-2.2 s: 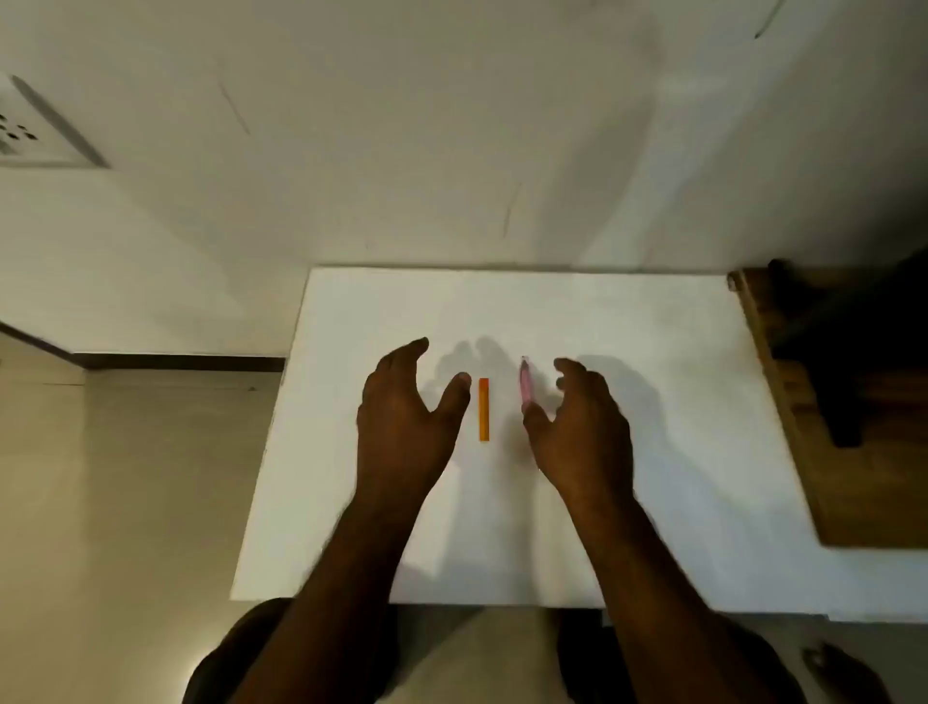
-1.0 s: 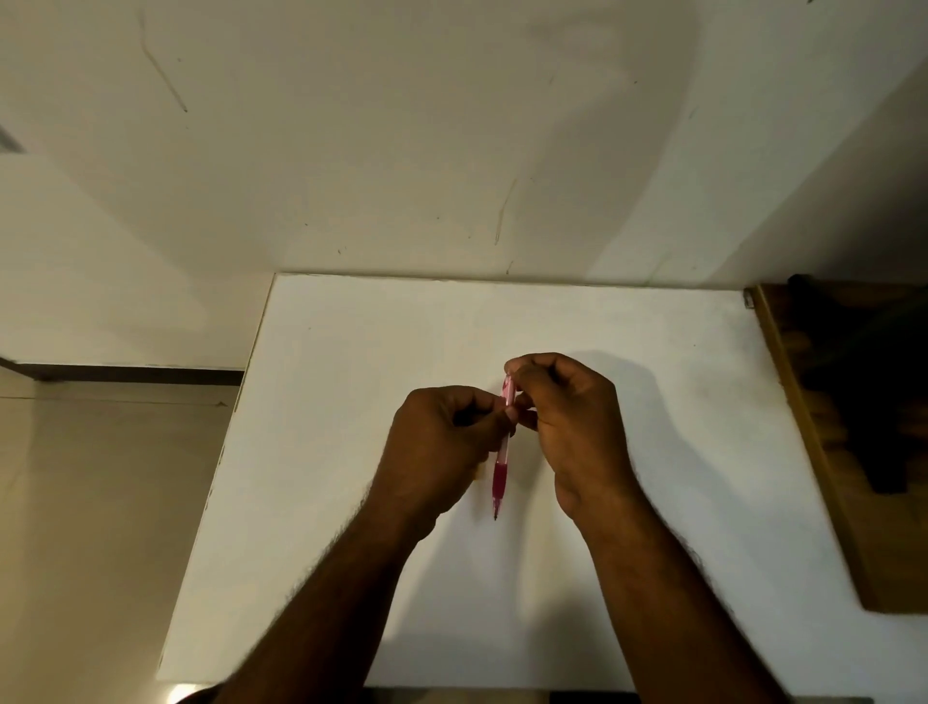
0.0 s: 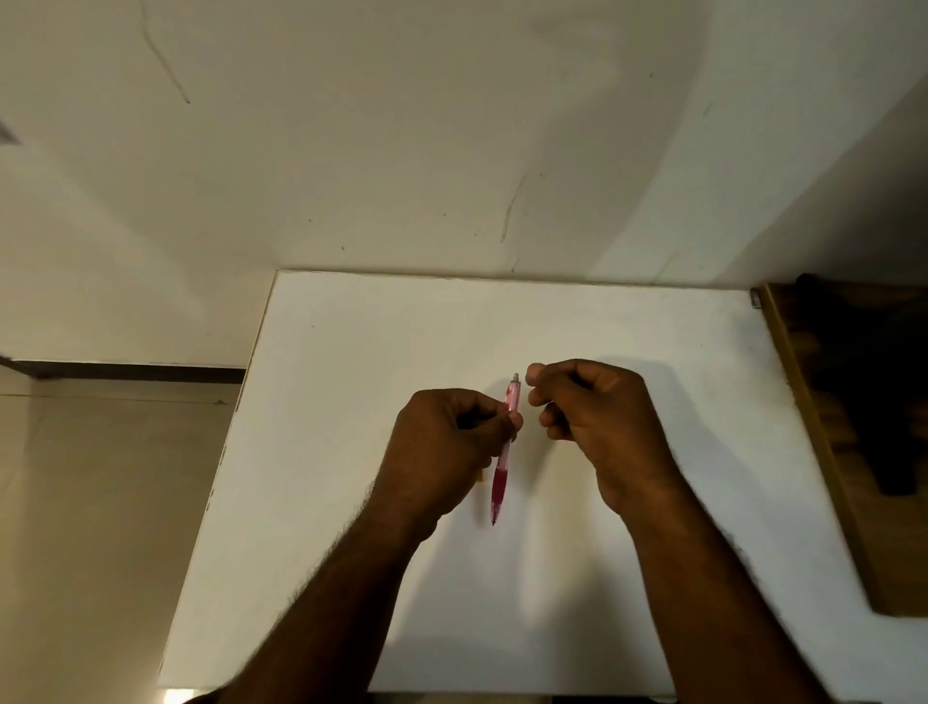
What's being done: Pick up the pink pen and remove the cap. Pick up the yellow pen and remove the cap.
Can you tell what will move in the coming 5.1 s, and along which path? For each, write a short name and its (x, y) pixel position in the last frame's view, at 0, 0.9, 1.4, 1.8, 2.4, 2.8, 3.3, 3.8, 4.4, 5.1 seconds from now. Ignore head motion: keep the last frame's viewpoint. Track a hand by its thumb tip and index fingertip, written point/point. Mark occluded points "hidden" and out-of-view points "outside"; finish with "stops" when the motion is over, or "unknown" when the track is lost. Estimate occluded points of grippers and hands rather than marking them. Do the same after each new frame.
pink mechanical pencil: (505, 450) (505, 465) (508, 457) (517, 460) stops
yellow lead refill case: (480, 476) hidden hidden (475, 450) (481, 427) (490, 424) (459, 396) (472, 404) (453, 392) (453, 395)
small orange cap: hidden hidden hidden (476, 412) (500, 403) (526, 390) (494, 425) (463, 459) stops
tiny gray eraser plug: (516, 377) hidden hidden hidden hidden hidden (559, 415) hidden hidden hidden
left hand: (514, 409)/(517, 428) (523, 427)/(519, 445) (510, 416)/(511, 426) (484, 407)/(462, 420) (486, 431)/(469, 438) (504, 428)/(486, 427) (474, 402)/(455, 404) (477, 417)/(469, 410) (468, 406)/(477, 389) (467, 400)/(473, 385)
right hand: (535, 369)/(530, 380) (567, 392)/(580, 421) (513, 429)/(517, 426) (506, 454)/(523, 439) (524, 391)/(537, 399) (531, 381)/(540, 375) (458, 439)/(466, 438) (504, 379)/(501, 371) (493, 395)/(486, 384) (502, 376)/(494, 390)

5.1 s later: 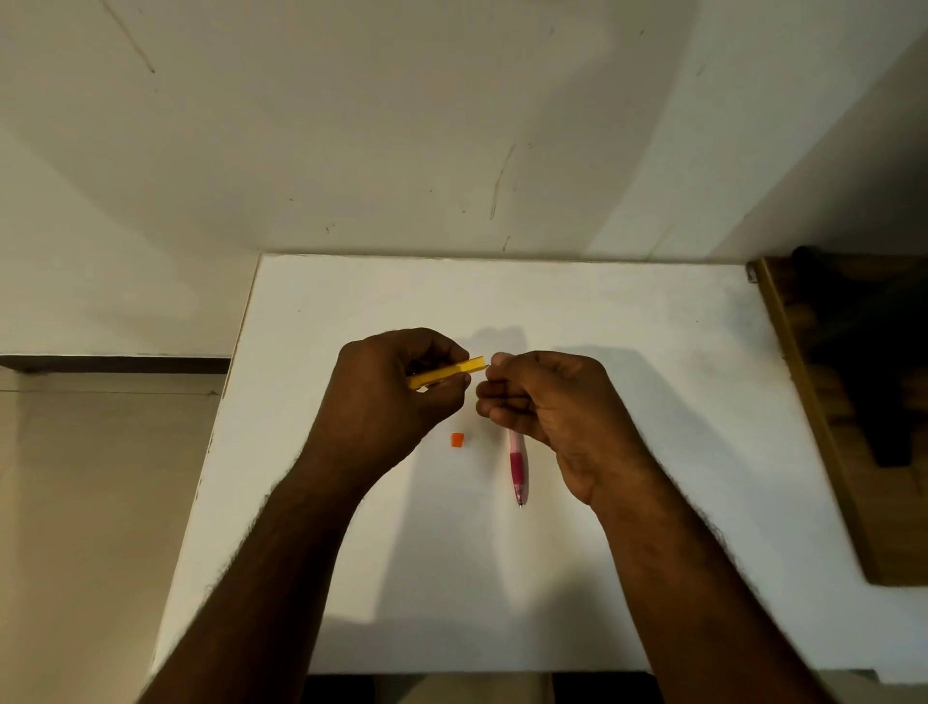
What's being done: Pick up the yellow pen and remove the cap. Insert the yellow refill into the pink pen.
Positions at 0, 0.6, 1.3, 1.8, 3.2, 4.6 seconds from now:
pink mechanical pencil: (516, 443) (516, 443) (516, 443) (516, 443) (516, 443) (529, 373)
yellow lead refill case: (445, 373) (450, 372) (448, 373) (437, 342) (465, 396) (465, 396)
thin pencil lead: hidden (490, 366) (490, 364) (533, 324) (514, 352) (594, 319)
left hand: (460, 379)/(466, 364) (466, 380)/(472, 366) (465, 382)/(473, 368) (454, 337)/(449, 323) (488, 360)/(479, 347) (533, 377)/(511, 385)
right hand: (496, 355)/(488, 369) (498, 353)/(492, 366) (507, 348)/(496, 363) (579, 325)/(561, 335) (544, 339)/(532, 359) (618, 298)/(600, 309)

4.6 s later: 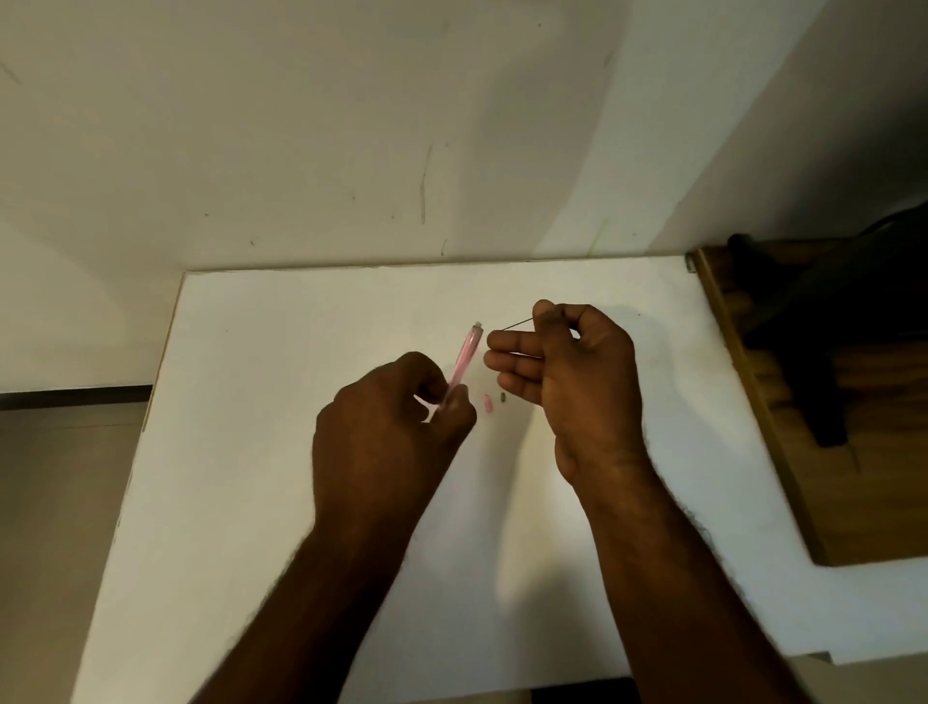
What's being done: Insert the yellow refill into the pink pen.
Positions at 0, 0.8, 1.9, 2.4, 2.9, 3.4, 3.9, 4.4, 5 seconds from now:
pink mechanical pencil: (454, 383) (437, 377) (430, 377) (427, 377) (425, 369) stops
tiny gray eraser plug: (503, 396) (503, 396) (503, 396) (503, 396) (503, 396) (497, 369) (490, 338) (482, 328) (479, 329)
thin pencil lead: (523, 322) (503, 319) (498, 320) (489, 327) hidden hidden hidden hidden hidden
left hand: (462, 387)/(441, 396) (439, 390)/(431, 384) (433, 385)/(427, 379) (431, 386)/(428, 380) (424, 377)/(425, 365) stops
right hand: (544, 300)/(528, 312) (518, 296)/(507, 314) (518, 295)/(507, 311) (504, 308)/(496, 322) (519, 331)/(506, 335) (512, 387)/(506, 374) (496, 340)/(493, 336) (489, 331)/(485, 323) (494, 332)/(486, 324)

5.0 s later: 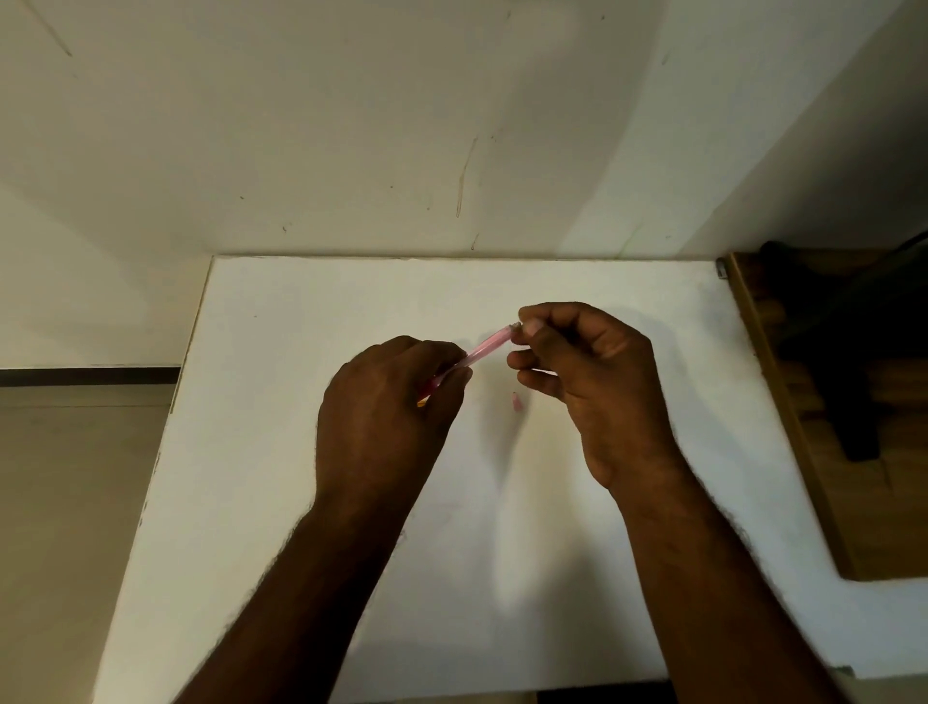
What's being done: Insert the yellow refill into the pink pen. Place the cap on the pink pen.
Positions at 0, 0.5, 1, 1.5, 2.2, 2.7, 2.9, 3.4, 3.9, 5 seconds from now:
pink mechanical pencil: (464, 363) (459, 363) (462, 366) (462, 366) (493, 387) (503, 422) (508, 429) stops
yellow lead refill case: (423, 402) (423, 402) (423, 402) (423, 402) (423, 402) (423, 402) (423, 402) (423, 402) (429, 400) (440, 387)
small orange cap: hidden hidden hidden hidden hidden (426, 448) (426, 448) (455, 410) (486, 370) (470, 367)
small translucent pink cap: (518, 401) (519, 364) (520, 325) (515, 329) (520, 320) (493, 360) (494, 359) (496, 358) hidden hidden
left hand: (463, 366)/(463, 358) (458, 368)/(458, 360) (461, 370)/(459, 362) (457, 372)/(459, 364) (469, 361)/(470, 389) (402, 377)/(405, 368) (393, 371)/(396, 363) (419, 387)/(411, 367) (439, 396)/(435, 389) (454, 386)/(450, 380)
right hand: (532, 329)/(524, 320) (525, 386)/(513, 370) (534, 327)/(531, 310) (526, 331)/(523, 314) (503, 348)/(523, 333) (503, 378)/(507, 375) (463, 384)/(469, 375) (445, 417)/(451, 413) (490, 366)/(494, 353) (484, 364)/(479, 354)

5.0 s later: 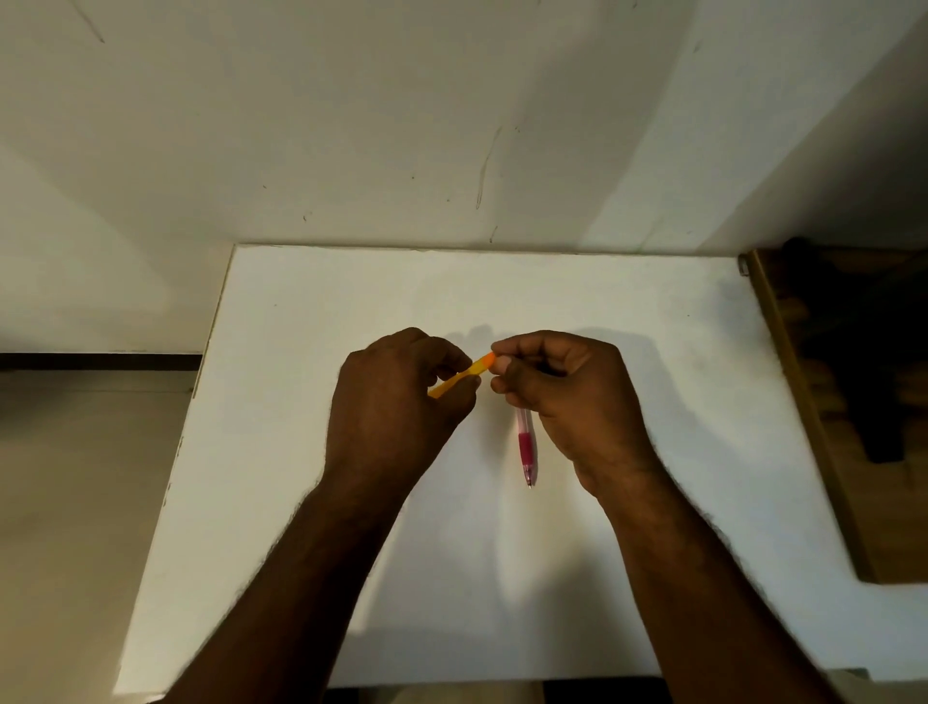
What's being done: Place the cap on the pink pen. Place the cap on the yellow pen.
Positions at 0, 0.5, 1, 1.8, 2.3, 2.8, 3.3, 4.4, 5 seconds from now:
pink mechanical pencil: (525, 421) (517, 401) (576, 351) (578, 349) (586, 348) (580, 350) (576, 350) (559, 356) (561, 363)
yellow lead refill case: (458, 379) (449, 400) hidden hidden (465, 397) stops
small orange cap: (489, 360) (469, 386) stops
small translucent pink cap: hidden (509, 338) (639, 301) (643, 302) (653, 306) (646, 304) (635, 300) (618, 304) (621, 321)
left hand: (471, 378)/(468, 372) (461, 398)/(445, 393) (470, 377)/(443, 369) (471, 374)/(452, 364) (466, 359)/(442, 325) (461, 357)/(438, 318) (463, 359)/(439, 320) stops
right hand: (502, 357)/(497, 347) (511, 381)/(516, 370) (644, 293)/(597, 337) (640, 293)/(606, 338) (651, 293)/(618, 333) (642, 293)/(611, 334) (632, 291)/(594, 331) (613, 288)/(580, 345) (607, 293)/(586, 354)

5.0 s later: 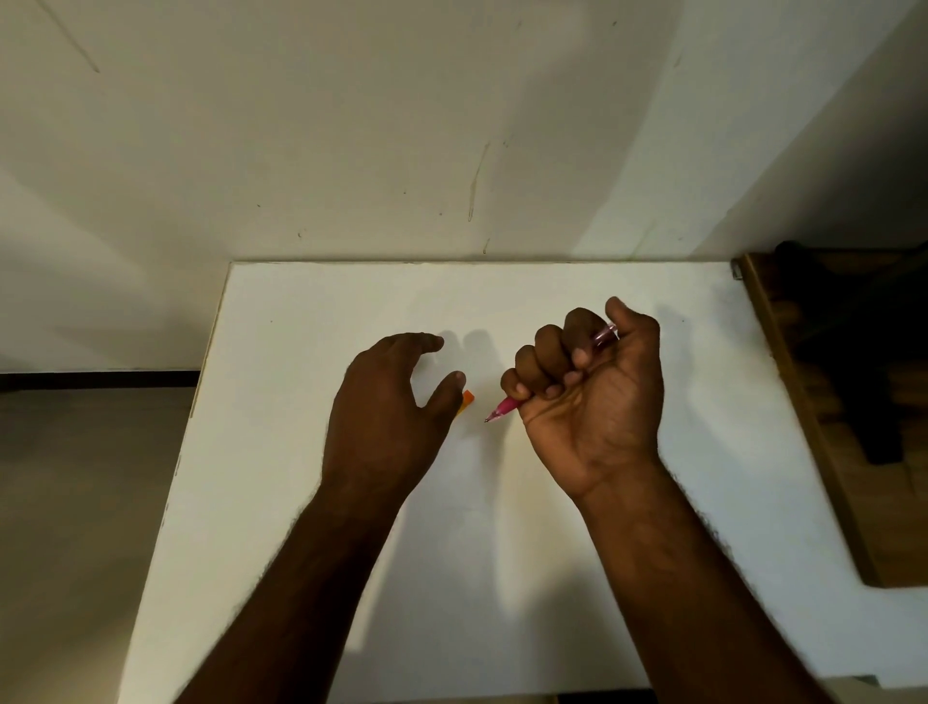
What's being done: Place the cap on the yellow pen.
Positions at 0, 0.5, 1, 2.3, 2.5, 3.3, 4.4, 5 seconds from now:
pink mechanical pencil: (552, 373) (556, 369) (555, 366) (551, 367) (550, 367) (547, 369) (529, 365) (523, 367)
right hand: (598, 302)/(578, 363) (613, 304)/(580, 365) (611, 303)/(576, 356) (600, 305)/(568, 352) (602, 304)/(566, 353) (599, 305)/(571, 354) (556, 308)/(516, 366) (536, 313)/(500, 372)

